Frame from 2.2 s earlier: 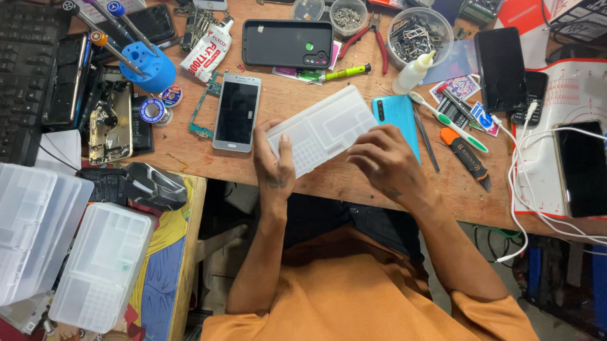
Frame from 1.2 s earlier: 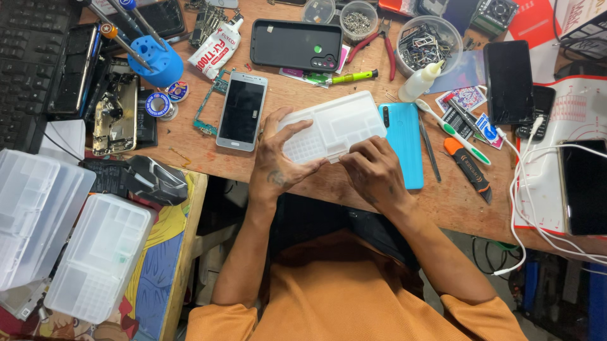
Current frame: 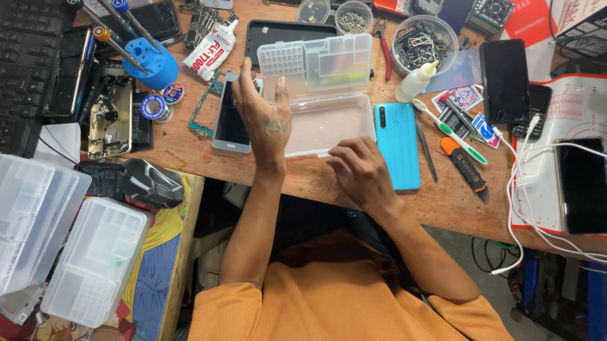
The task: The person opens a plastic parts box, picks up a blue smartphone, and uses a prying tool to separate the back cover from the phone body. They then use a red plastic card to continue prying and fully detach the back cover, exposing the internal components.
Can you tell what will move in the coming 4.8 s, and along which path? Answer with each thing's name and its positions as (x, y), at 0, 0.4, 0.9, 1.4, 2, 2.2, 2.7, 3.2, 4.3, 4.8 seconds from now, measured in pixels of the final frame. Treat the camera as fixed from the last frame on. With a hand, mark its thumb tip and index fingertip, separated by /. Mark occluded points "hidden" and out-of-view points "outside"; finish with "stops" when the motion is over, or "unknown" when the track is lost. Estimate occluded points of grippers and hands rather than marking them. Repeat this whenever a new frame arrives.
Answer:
clear plastic parts box: (321, 98) (322, 88) (317, 72) stops
blue smartphone: (397, 146) (397, 146) (409, 148) (412, 146) (414, 152) (411, 147) (391, 143) (394, 139) (373, 136) (376, 139)
left hand: (283, 82)/(248, 60) (321, 116)/(309, 94) (338, 128)/(342, 128) (342, 123)/(341, 114) (390, 161)/(394, 143) (380, 162)/(388, 145) (351, 155)/(361, 139) (354, 149)/(361, 135) (331, 144)/(334, 139) (338, 145)/(336, 144)
right hand: (331, 162)/(334, 154) (381, 173)/(414, 143) (379, 176)/(416, 141) (386, 172)/(425, 133) (389, 172)/(422, 138) (379, 178)/(414, 141) (398, 157)/(393, 142) (393, 155)/(387, 141) (465, 149)/(471, 139) (461, 170)/(475, 154)

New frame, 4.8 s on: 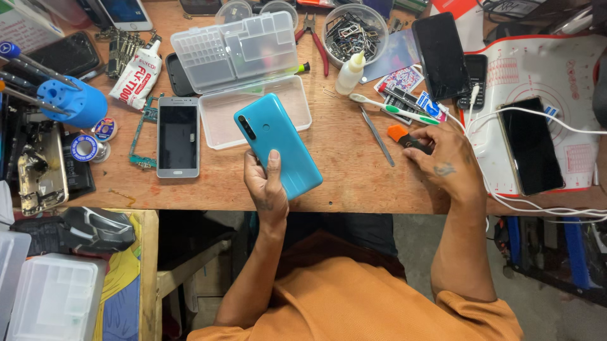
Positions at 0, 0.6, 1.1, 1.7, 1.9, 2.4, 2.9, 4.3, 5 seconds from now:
orange and black prying tool: (415, 144) (375, 141) (358, 150) (351, 157) (354, 150) (355, 143) (349, 141) (343, 143) (331, 135)
left hand: (274, 151)/(275, 150) (282, 151)/(273, 147) (282, 151)/(274, 148) (267, 152)/(271, 145) (263, 151)/(272, 144) (269, 145)/(273, 135) (272, 148)/(274, 139) stops
right hand: (404, 152)/(414, 134) (342, 142)/(353, 135) (334, 146)/(340, 140) (319, 153)/(331, 146) (324, 151)/(330, 145) (330, 148)/(328, 147) (330, 146)/(323, 146) (343, 168)/(337, 154) (427, 53)/(425, 56)

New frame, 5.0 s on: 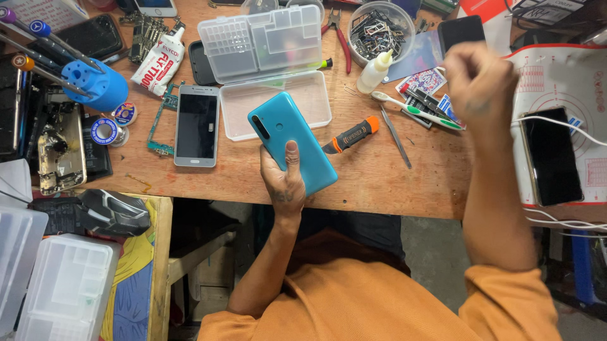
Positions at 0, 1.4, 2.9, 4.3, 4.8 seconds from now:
orange and black prying tool: (352, 135) (338, 142) hidden hidden (344, 111)
red plastic card: (484, 9) (392, 127) (377, 118) (371, 113) (370, 116)
left hand: (292, 143)/(292, 139) (296, 144)/(291, 137) (302, 144)/(295, 140) (303, 145)/(298, 138) (308, 145)/(299, 139)
right hand: (455, 58)/(453, 60) (366, 146)/(368, 140) (336, 156)/(340, 151) (336, 162)/(342, 145) (335, 161)/(338, 150)

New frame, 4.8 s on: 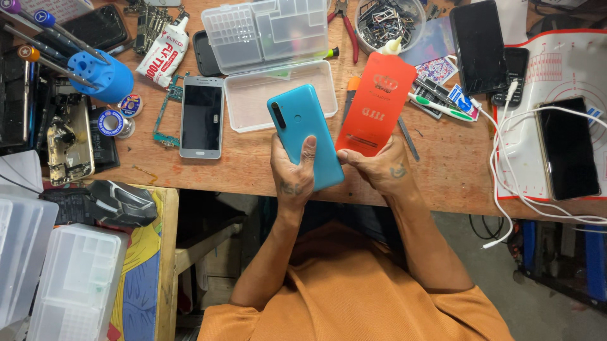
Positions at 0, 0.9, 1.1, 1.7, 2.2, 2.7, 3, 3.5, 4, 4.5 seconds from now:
blue smartphone: (305, 136) (304, 134) (304, 134) (304, 135) (301, 132) (301, 133) (299, 131) (297, 116) (299, 110) (307, 112)
red plastic card: (377, 106) (374, 109) (365, 114) (366, 115) (373, 115) (374, 117) (377, 114) (379, 105) (379, 111) (382, 106)
left hand: (312, 137)/(304, 130) (308, 134)/(304, 125) (308, 135)/(303, 123) (308, 133)/(306, 128) (307, 132)/(300, 122) (304, 132)/(299, 126) (301, 130)/(296, 125) (313, 135)/(293, 111) (320, 129)/(295, 108) (324, 128)/(301, 104)
right hand: (340, 153)/(344, 142) (342, 163)/(345, 154) (342, 159)/(344, 149) (343, 169)/(347, 158) (344, 164)/(347, 157) (341, 166)/(346, 159) (343, 164)/(346, 157) (344, 152)/(344, 142) (345, 153)/(343, 145) (348, 157)/(346, 150)

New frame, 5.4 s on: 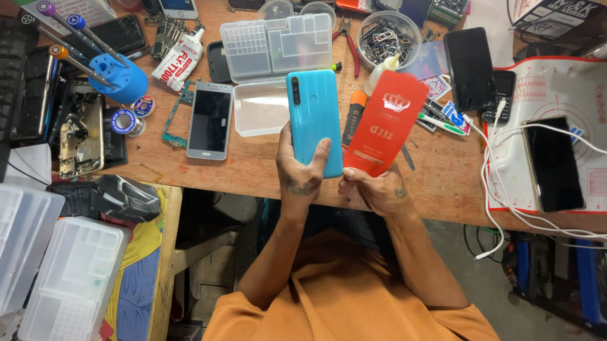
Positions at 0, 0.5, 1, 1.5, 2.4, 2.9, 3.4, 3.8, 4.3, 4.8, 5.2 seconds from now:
red plastic card: (385, 123) (399, 127) (388, 125) (386, 126) (388, 122) (387, 121) (394, 123) (397, 123) (390, 123) (392, 127) (403, 132)
left hand: (328, 139)/(307, 115) (319, 138)/(297, 122) (323, 139)/(304, 116) (322, 140)/(305, 116) (320, 138)/(300, 117) (324, 140)/(306, 116) (323, 137)/(304, 116) (323, 138)/(303, 116) (323, 137)/(306, 115) (329, 139)/(313, 117) (325, 138)/(304, 120)
right hand: (349, 169)/(347, 163) (348, 162)/(348, 156) (346, 172)/(342, 161) (342, 171)/(340, 163) (344, 168)/(339, 155) (346, 169)/(340, 153) (345, 166)/(341, 157) (345, 165)/(342, 156) stops

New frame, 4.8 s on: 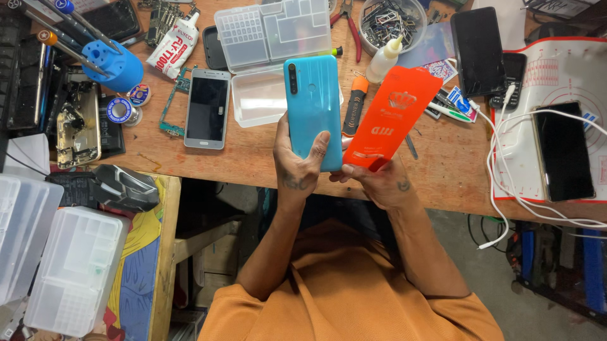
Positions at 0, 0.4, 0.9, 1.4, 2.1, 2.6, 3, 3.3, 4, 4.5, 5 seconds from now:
blue smartphone: (313, 114) (305, 111) (307, 113) (308, 109) (323, 127) (324, 141) (336, 150) (332, 150) (335, 149) stops
red plastic card: (393, 118) (404, 124) (398, 121) (401, 118) (399, 123) (403, 120) (420, 110) (416, 113) (420, 108) (423, 105) (425, 93)
left hand: (327, 131)/(311, 108) (324, 130)/(302, 111) (323, 130)/(304, 108) (324, 128)/(305, 104) (335, 149)/(318, 127) (339, 163)/(315, 133) (349, 174)/(330, 144) (344, 168)/(328, 142) (359, 174)/(309, 117) (360, 177)/(308, 118) (366, 174)/(321, 117)
right hand: (346, 168)/(340, 147) (347, 164)/(340, 143) (346, 168)/(342, 143) (350, 160)/(343, 145) (357, 151)/(359, 144) (357, 147)/(361, 141) (365, 138)/(370, 134) (363, 136)/(365, 132) (362, 135)/(366, 132) (365, 132)/(367, 130) (366, 131)/(369, 126)

